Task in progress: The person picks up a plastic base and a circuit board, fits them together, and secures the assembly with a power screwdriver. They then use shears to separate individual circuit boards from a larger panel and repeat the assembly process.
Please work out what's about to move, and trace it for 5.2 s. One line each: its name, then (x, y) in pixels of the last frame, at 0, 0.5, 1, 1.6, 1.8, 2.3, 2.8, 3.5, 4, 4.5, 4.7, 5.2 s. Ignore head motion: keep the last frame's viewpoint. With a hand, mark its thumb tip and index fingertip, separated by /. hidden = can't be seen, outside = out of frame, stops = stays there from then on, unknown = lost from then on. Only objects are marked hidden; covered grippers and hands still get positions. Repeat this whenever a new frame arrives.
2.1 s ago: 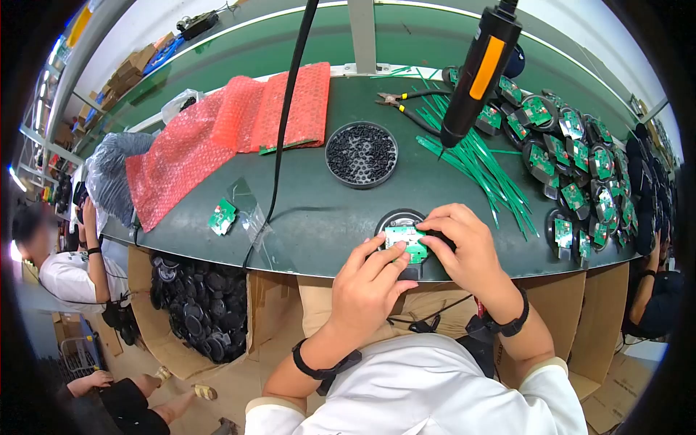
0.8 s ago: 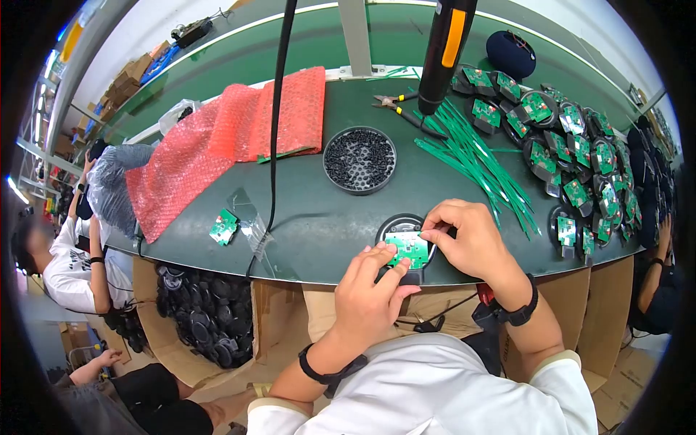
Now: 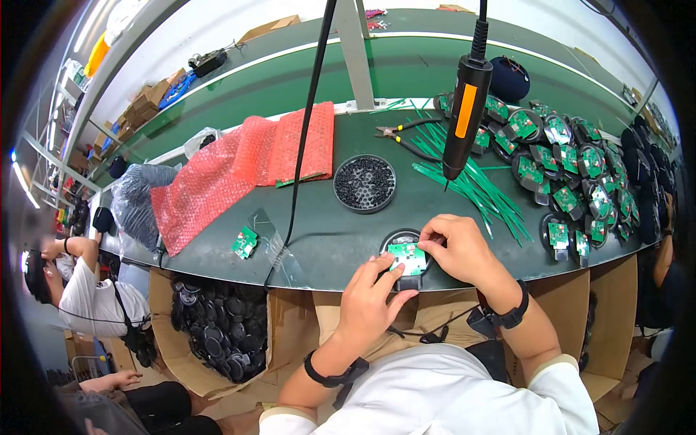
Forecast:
black and orange power screwdriver: (467, 114) (467, 114) (467, 114) (472, 153) (474, 163) (446, 164) (445, 171) (434, 183) (431, 187) (421, 199) (420, 198) (473, 138)
left hand: (412, 293)/(400, 267) (411, 293)/(399, 268) (352, 191)/(349, 188) (353, 182)/(350, 178) (369, 224)/(370, 215) (387, 261)/(389, 249) (390, 265)/(383, 245) (411, 293)/(398, 262) (411, 294)/(399, 262) (411, 295)/(399, 262) (411, 295)/(399, 262) (406, 295)/(401, 264)
right hand: (422, 244)/(426, 237) (422, 245)/(426, 239) (443, 159)/(462, 112) (445, 176)/(435, 143) (435, 191)/(428, 166) (387, 188)/(386, 164) (385, 199)/(385, 173) (377, 202)/(382, 181) (373, 210)/(379, 186) (368, 229)/(377, 207) (370, 232)/(377, 208) (441, 159)/(437, 123)

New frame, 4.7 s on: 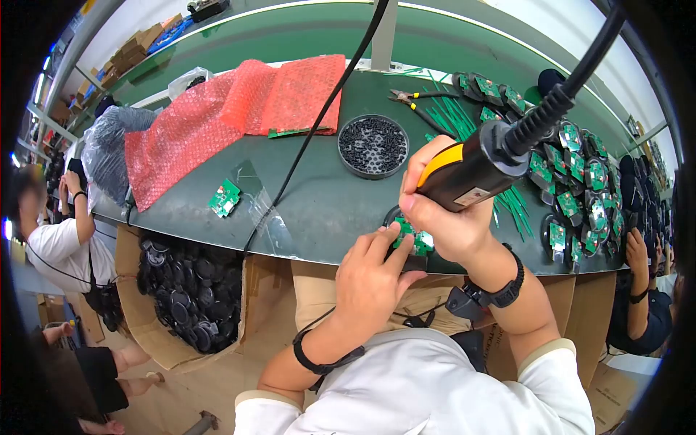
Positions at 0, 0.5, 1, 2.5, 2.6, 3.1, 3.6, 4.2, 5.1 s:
black and orange power screwdriver: (468, 171) (522, 121) (496, 51) stops
small green circuit board: (412, 236) (414, 236) (431, 233) hidden hidden hidden hidden hidden hidden
round black plastic base: (411, 235) (412, 236) (429, 250) hidden hidden hidden hidden hidden hidden
left hand: (416, 277)/(407, 239) (409, 276)/(411, 242) (421, 248)/(424, 224) (388, 228)/(392, 221) (388, 227)/(393, 221) (391, 227)/(394, 219) (365, 243)/(364, 231) (188, 273)/(165, 261) (151, 202)/(157, 195)
right hand: (400, 200)/(414, 173) (492, 133)/(490, 94) (447, 252)/(453, 239) (630, 235)/(633, 240) (630, 230)/(633, 233) (609, 211)/(609, 212) (418, 251)/(420, 250) (424, 248)/(419, 246) (418, 251)/(417, 248)

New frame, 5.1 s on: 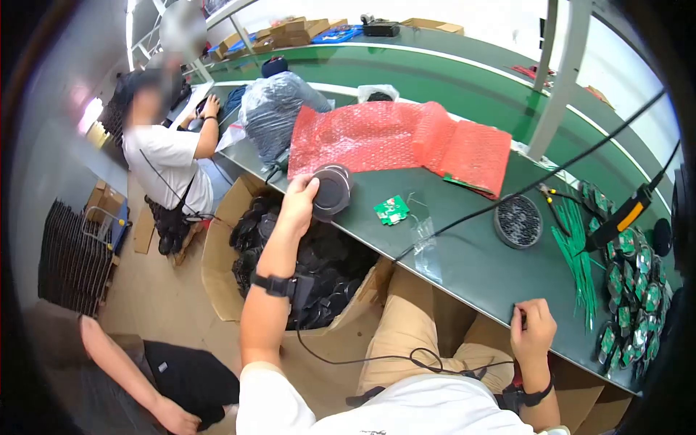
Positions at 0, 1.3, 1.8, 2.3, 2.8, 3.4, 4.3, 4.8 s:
small green circuit board: (391, 210) (391, 210) (397, 204) (502, 286) (520, 293) (516, 293) (521, 292) (523, 298)
round black plastic base: (332, 190) (520, 290) (519, 290) (512, 284) (518, 286) (520, 292) (522, 301) (525, 306)
round black plastic base: (327, 197) (324, 176) stops
left hand: (315, 177)/(321, 174) (373, 214)/(362, 186) (407, 219)/(394, 185) (502, 309)/(512, 260) (508, 322)/(528, 270) (499, 323)/(523, 278) (511, 303)/(519, 286) (516, 306)/(523, 290)
right hand: (522, 312)/(524, 309) (524, 304)/(532, 291) (517, 310)/(513, 304) (516, 308)/(515, 297) (529, 300)/(534, 277) (523, 301)/(529, 280) (524, 311)/(530, 295) (524, 310)/(530, 295)

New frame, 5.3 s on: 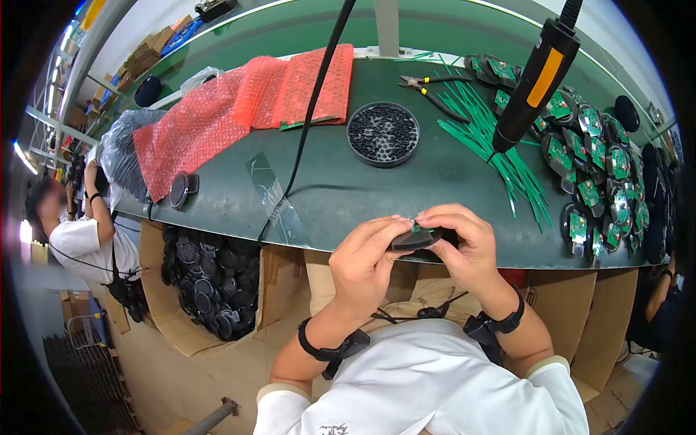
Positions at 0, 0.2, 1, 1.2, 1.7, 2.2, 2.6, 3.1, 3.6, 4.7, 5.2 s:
black and orange power screwdriver: (536, 85) (536, 85) (536, 85) (536, 85) (536, 85) (536, 85) (536, 85) (536, 85) (536, 85) (498, 49) (563, 130)
small green circuit board: (415, 226) (415, 226) (419, 227) (417, 227) (411, 208) (412, 213) (410, 211) (408, 223) stops
round black plastic base: (415, 239) (416, 238) (418, 238) (418, 240) (411, 221) (412, 227) (410, 218) (407, 222) (407, 220) (407, 226) (407, 226)
left hand: (405, 243)/(405, 222) (407, 243)/(406, 220) (409, 241)/(405, 219) (407, 239)/(404, 221) (406, 223)/(402, 205) unknown
right hand: (424, 241)/(423, 222) (424, 242)/(424, 222) (427, 239)/(425, 218) (428, 239)/(425, 222) (427, 222)/(427, 207) (428, 229)/(428, 215) (432, 233)/(429, 217) (425, 222)/(428, 208) (426, 223)/(429, 212) (461, 83)/(461, 49) (496, 138)/(470, 106)

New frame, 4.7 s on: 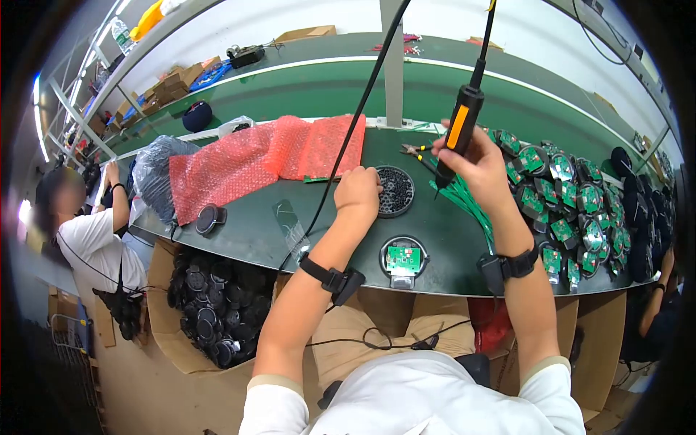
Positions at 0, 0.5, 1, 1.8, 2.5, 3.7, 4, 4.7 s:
black and orange power screwdriver: (459, 133) (478, 176) (479, 186) (452, 176) (452, 181) (444, 183) (433, 190) (460, 149)
left hand: (376, 185)/(372, 181) (379, 185)/(376, 185) (379, 185)/(375, 183) (386, 253)/(390, 246) (394, 261)/(390, 243) (407, 290)/(395, 254) (406, 291)/(394, 255) (396, 284)/(396, 255)
right hand: (441, 153)/(444, 127) (455, 188)/(442, 170) (449, 202)/(442, 180) (411, 180)/(409, 168) (407, 189)/(403, 175) (391, 197)/(394, 184) (378, 213)/(382, 203) (435, 178)/(442, 142)

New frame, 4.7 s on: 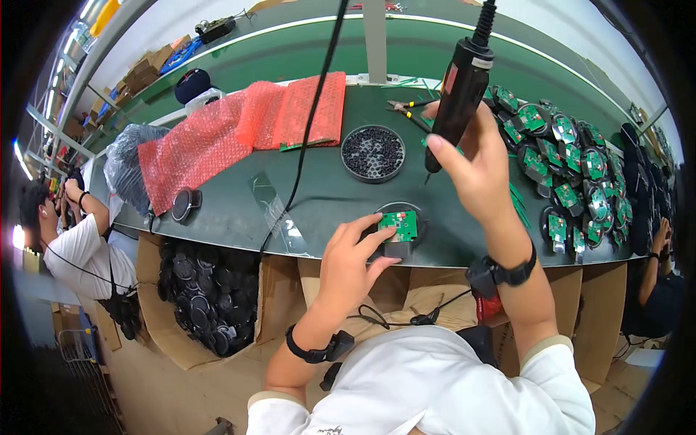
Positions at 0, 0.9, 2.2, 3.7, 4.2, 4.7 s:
black and orange power screwdriver: (458, 102) (440, 60) stops
small green circuit board: (398, 226) (433, 236) (608, 151) hidden hidden hidden
round black plastic base: (399, 227) (432, 249) (606, 154) hidden hidden hidden
left hand: (391, 260)/(389, 228) (428, 261)/(426, 236) (374, 219)/(373, 218) (209, 262)/(202, 260) (189, 175)/(189, 168) (298, 111)/(284, 114)
right hand: (433, 135)/(439, 93) (442, 251)/(444, 231) (612, 170)/(618, 169) (451, 241)/(446, 237) stops

